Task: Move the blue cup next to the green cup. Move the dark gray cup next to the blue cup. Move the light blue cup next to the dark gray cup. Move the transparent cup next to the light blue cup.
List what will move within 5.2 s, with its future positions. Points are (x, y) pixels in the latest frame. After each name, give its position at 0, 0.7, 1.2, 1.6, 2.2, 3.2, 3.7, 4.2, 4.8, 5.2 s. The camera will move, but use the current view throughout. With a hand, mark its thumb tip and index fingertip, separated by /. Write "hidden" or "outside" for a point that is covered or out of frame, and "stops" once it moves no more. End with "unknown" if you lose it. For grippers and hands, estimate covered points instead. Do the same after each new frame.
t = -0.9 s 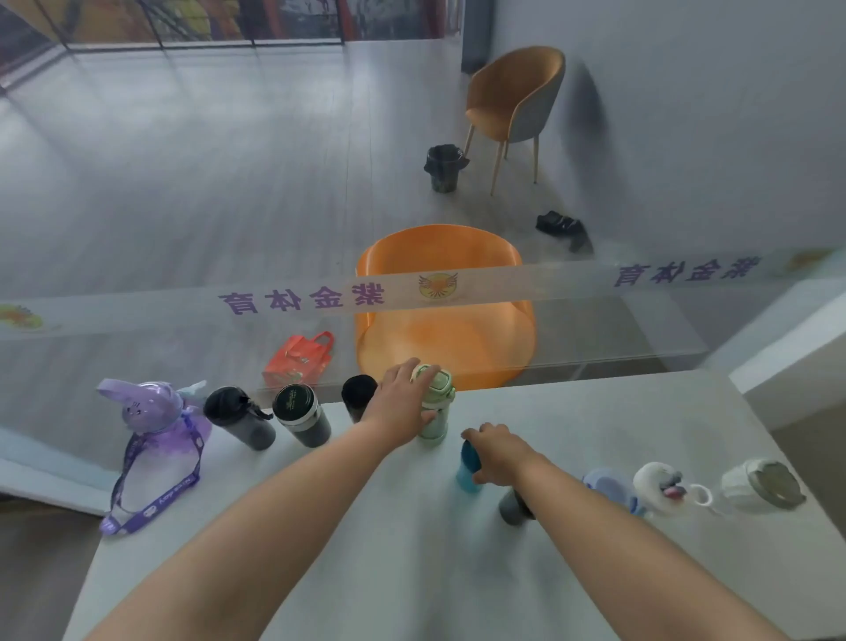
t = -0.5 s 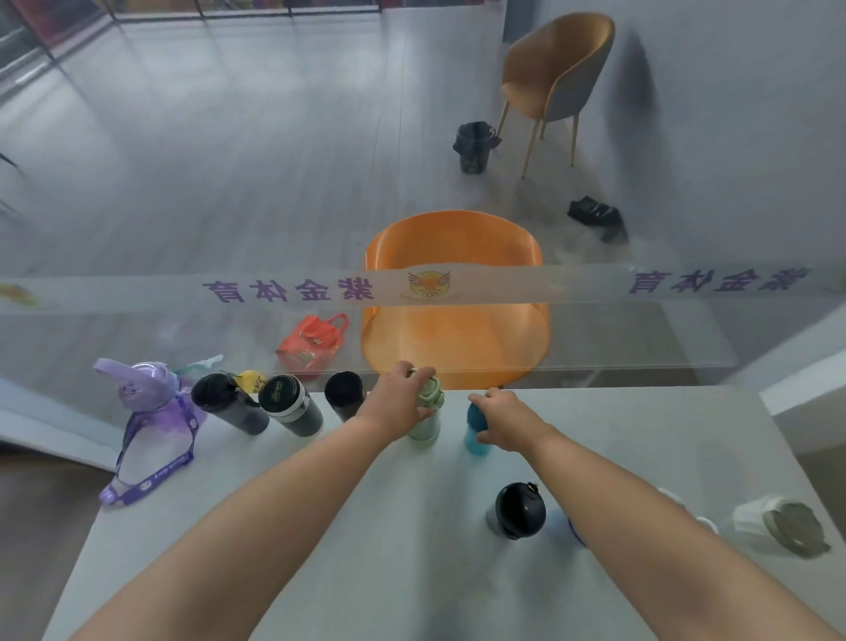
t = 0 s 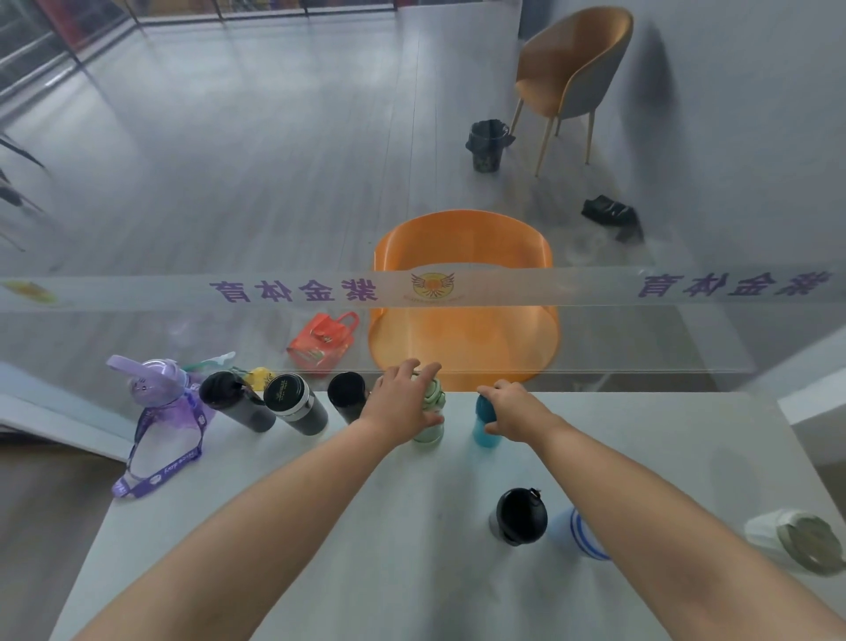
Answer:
blue cup: (485, 422) (498, 428) (505, 424) (511, 422) (510, 420) (492, 416) stops
dark gray cup with black lid: (518, 517) (518, 517) (504, 507) (532, 476) (546, 424) (568, 421) (568, 420) (565, 416) (573, 410) (564, 414)
light blue lidded cup: (580, 533) (580, 533) (580, 533) (580, 533) (580, 533) (590, 526) (617, 459) (625, 426) (640, 423) (653, 429)
left hand: (442, 416)/(436, 365) (484, 442)/(490, 409) (497, 442)/(502, 418) (509, 421)/(515, 394) (509, 421)/(517, 393) (566, 458)/(578, 419) (583, 442)/(588, 407) (588, 431)/(586, 402) (610, 433)/(609, 400) (646, 451)/(649, 423)
right hand: (487, 426)/(483, 387) (513, 493)/(519, 451) (494, 493)/(495, 469) (541, 481)/(528, 440) (556, 430)/(548, 389) (586, 552)/(591, 484) (627, 479)/(623, 428) (638, 441)/(621, 393) (656, 448)/(658, 389) (692, 565)/(673, 504)

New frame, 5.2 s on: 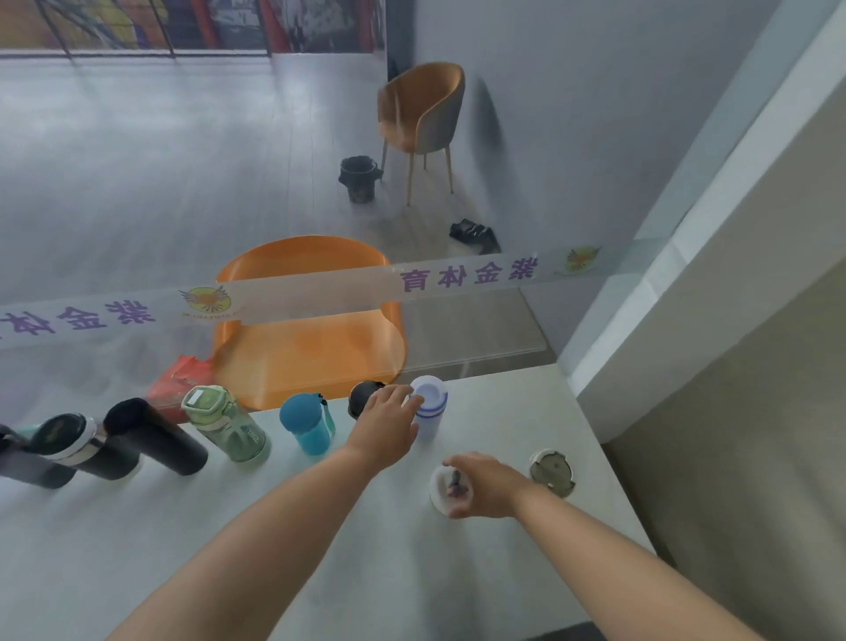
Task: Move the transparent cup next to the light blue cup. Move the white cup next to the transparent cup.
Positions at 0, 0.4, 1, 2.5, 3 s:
transparent cup with decorated white lid: (452, 489) (448, 479) (476, 406) (485, 393) (485, 399)
white cup with gray lid: (551, 473) (551, 473) (551, 473) (544, 468) (548, 404)
left hand: (415, 422)/(419, 397) (427, 415)/(430, 391) (444, 397)/(436, 386) (504, 423)/(512, 395) (490, 402)/(495, 390)
right hand: (452, 511)/(447, 465) (465, 488)/(449, 466) (489, 415)/(473, 391) (545, 494)/(534, 451) (547, 424)/(538, 387)

